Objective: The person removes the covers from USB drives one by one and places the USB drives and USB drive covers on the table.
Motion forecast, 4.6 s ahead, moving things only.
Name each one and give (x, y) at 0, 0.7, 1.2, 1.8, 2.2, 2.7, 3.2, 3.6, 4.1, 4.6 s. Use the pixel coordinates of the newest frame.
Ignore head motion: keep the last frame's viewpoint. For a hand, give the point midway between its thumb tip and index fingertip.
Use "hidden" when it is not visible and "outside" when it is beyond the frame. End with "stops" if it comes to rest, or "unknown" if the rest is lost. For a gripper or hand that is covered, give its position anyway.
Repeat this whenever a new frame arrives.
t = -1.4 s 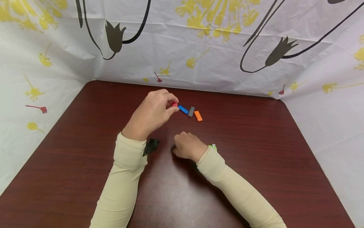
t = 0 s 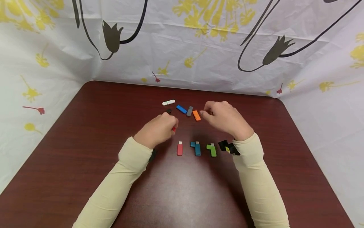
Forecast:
red USB cover: (174, 129) (177, 143) stops
left hand: (179, 133) (176, 143) (178, 145) (178, 145) (182, 132) (174, 104) (169, 96) stops
right hand: (206, 116) (208, 116) (207, 117) (208, 117) (211, 114) (210, 106) (201, 98) (201, 108) (200, 113) (202, 117)

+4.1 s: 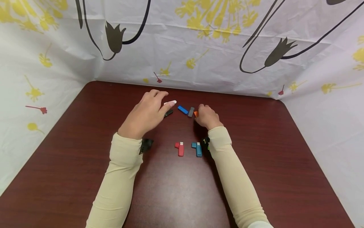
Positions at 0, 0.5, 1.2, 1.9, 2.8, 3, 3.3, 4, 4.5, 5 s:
orange USB drive: (199, 118) (199, 118) (191, 111) (187, 111) (188, 106) (188, 105) (188, 105) (188, 103) (191, 101) (185, 109)
orange USB cover: (196, 114) (197, 116) (187, 109) (180, 109) (179, 106) (179, 105) (179, 105) (179, 103) (169, 98) (166, 96)
left hand: (173, 99) (172, 99) (175, 102) (185, 108) (185, 109) (184, 107) (183, 106) (183, 105) (173, 100) (171, 98)
right hand: (201, 114) (203, 117) (194, 113) (189, 111) (188, 107) (189, 108) (188, 107) (188, 106) (193, 104) (191, 113)

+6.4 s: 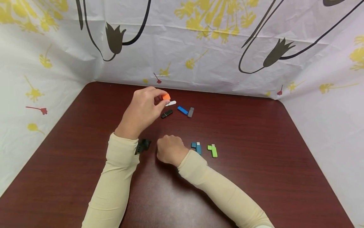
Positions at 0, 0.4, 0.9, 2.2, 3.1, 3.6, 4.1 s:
orange USB cover: (166, 97) (166, 97) (166, 97) (162, 141) (164, 145) stops
left hand: (171, 99) (171, 99) (171, 100) (164, 143) (165, 146) (166, 141) (168, 121)
right hand: (167, 154) (167, 154) (170, 148) (204, 104) (204, 105) (205, 105) (198, 107)

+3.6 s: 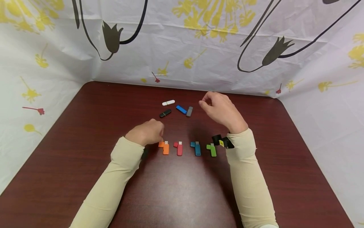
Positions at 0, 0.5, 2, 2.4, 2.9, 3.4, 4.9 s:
gray USB drive: (189, 113) (189, 113) (190, 114) (193, 113) (194, 118) (194, 122) (198, 115)
gray USB cover: (191, 108) (191, 108) hidden (189, 111) (190, 116) (190, 121) (190, 114)
left hand: (164, 141) (166, 120) (179, 110) (180, 111) (179, 111) (179, 111) (195, 116)
right hand: (204, 104) (197, 106) (191, 114) (194, 117) (199, 120) (202, 125) (206, 117)

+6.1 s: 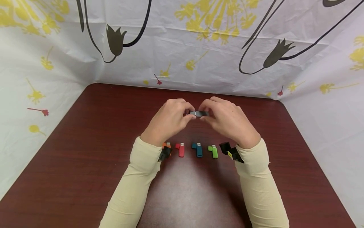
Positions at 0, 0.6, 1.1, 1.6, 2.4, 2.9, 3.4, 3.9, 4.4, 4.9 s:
gray USB drive: (201, 114) (202, 115) (203, 116) (214, 113) (217, 122) (211, 131) (213, 134) (214, 138) (214, 134) (214, 134)
gray USB cover: (193, 113) (193, 114) (194, 115) (181, 109) (180, 108) (181, 109) (182, 110) (184, 111) (185, 111) (192, 114)
left hand: (198, 116) (199, 117) (199, 117) (188, 113) (185, 112) (187, 113) (188, 113) (190, 115) (191, 114) (199, 117)
right hand: (204, 116) (205, 118) (206, 118) (218, 116) (222, 128) (219, 131) (217, 136) (217, 135) (213, 120) (213, 109)

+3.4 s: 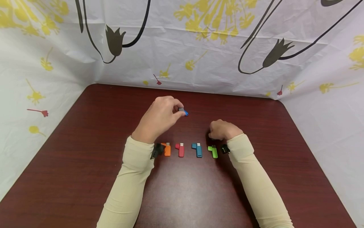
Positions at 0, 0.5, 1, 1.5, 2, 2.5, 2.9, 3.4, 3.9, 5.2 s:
gray USB cover: (181, 110) (184, 111) (185, 111) (191, 114) (204, 118) hidden hidden hidden (209, 131) hidden
left hand: (188, 113) (190, 115) (191, 113) (198, 117) (210, 121) (215, 127) (211, 131) (213, 130) (213, 117) (176, 97)
right hand: (217, 136) (216, 134) (213, 120) (213, 109) (216, 103) (221, 102) (221, 104) (222, 104) (222, 105) (191, 96)

